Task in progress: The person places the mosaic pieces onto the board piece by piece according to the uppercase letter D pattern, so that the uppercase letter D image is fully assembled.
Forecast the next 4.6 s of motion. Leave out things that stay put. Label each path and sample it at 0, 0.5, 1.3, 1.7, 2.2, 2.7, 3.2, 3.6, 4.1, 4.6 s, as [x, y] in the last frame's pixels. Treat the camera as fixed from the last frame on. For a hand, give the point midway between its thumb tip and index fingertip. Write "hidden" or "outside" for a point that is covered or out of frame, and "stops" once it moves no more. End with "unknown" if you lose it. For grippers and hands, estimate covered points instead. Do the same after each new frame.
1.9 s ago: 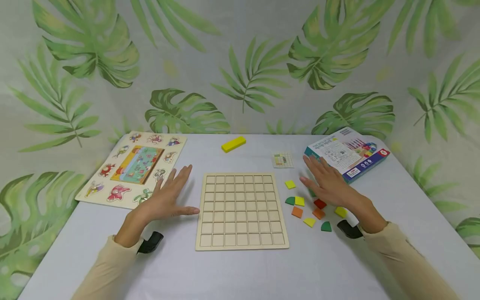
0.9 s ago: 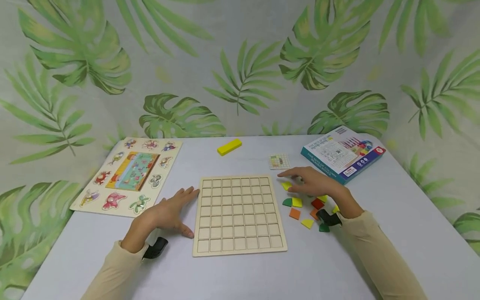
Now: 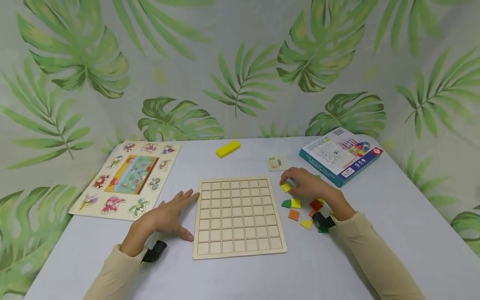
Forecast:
yellow square tile: [286, 187] [286, 188] [276, 185] [263, 185] [247, 190] stops
right hand: [288, 188] [287, 188] [278, 186] [263, 186] [248, 191] [246, 193] [253, 191] [267, 187] [290, 188] [302, 192]

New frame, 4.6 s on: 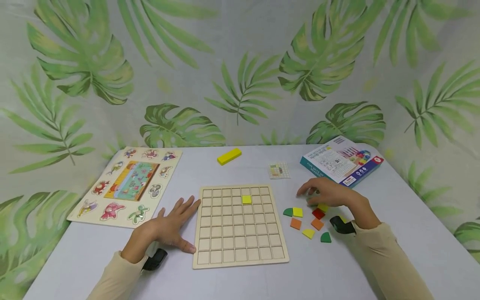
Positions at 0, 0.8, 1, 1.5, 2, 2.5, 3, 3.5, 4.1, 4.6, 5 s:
green square tile: [311, 201] [310, 201] [310, 200] [310, 199] [300, 197] [276, 193] [262, 195] [242, 196] [236, 199] stops
right hand: [304, 199] [308, 203] [309, 202] [309, 202] [302, 196] [280, 192] [261, 192] [245, 193] [239, 196] [239, 201] [251, 196]

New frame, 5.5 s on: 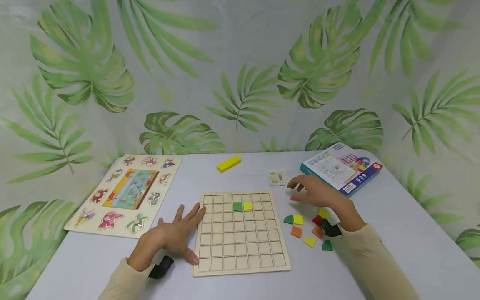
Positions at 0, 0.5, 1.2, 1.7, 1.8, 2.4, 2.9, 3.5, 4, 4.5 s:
green square tile: hidden hidden [319, 192] [318, 193] [317, 192] [308, 191] [297, 189] [272, 191] [250, 194] [233, 201]
right hand: [291, 193] [307, 191] [317, 193] [316, 195] [315, 196] [307, 194] [296, 190] [272, 192] [250, 198] [233, 205]

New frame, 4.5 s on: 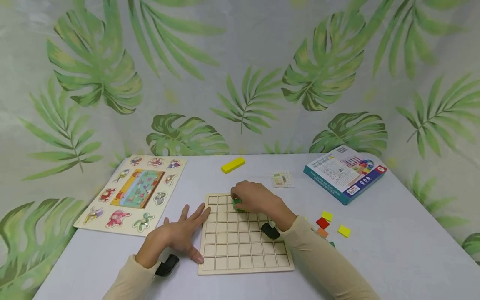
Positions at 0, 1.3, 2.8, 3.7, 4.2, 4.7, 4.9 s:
right hand: [238, 205] [236, 208] [243, 209] [274, 215] [290, 213] [299, 215] [299, 216]

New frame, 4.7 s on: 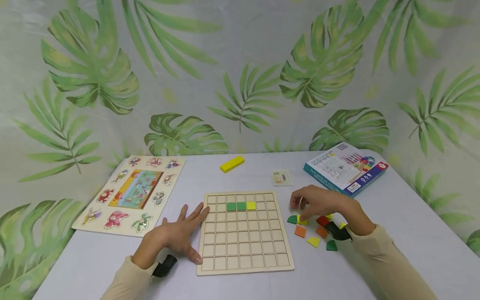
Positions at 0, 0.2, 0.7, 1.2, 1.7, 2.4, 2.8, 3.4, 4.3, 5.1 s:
yellow square tile: [301, 220] [301, 220] [300, 219] [300, 218] [298, 216] [272, 210] [253, 207] [233, 212] [233, 215] [232, 215]
right hand: [298, 214] [299, 215] [302, 218] [302, 219] [299, 213] [275, 206] [254, 203] [238, 208] [237, 212] [237, 215]

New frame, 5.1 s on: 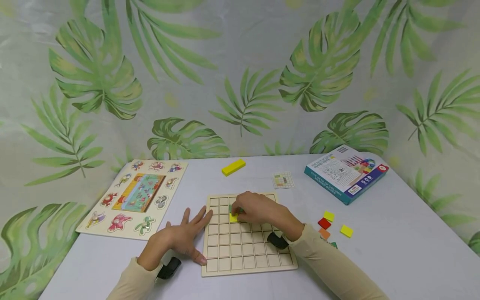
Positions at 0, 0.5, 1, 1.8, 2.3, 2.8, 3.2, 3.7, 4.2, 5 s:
yellow square tile: [329, 216] [329, 216] [329, 216] [329, 216] [329, 216] [329, 216] [327, 215] [328, 214] [313, 203] [275, 203]
right hand: [238, 217] [241, 214] [266, 212] [303, 213] [314, 211] [325, 216] [328, 218] [329, 217] [314, 206] [278, 202]

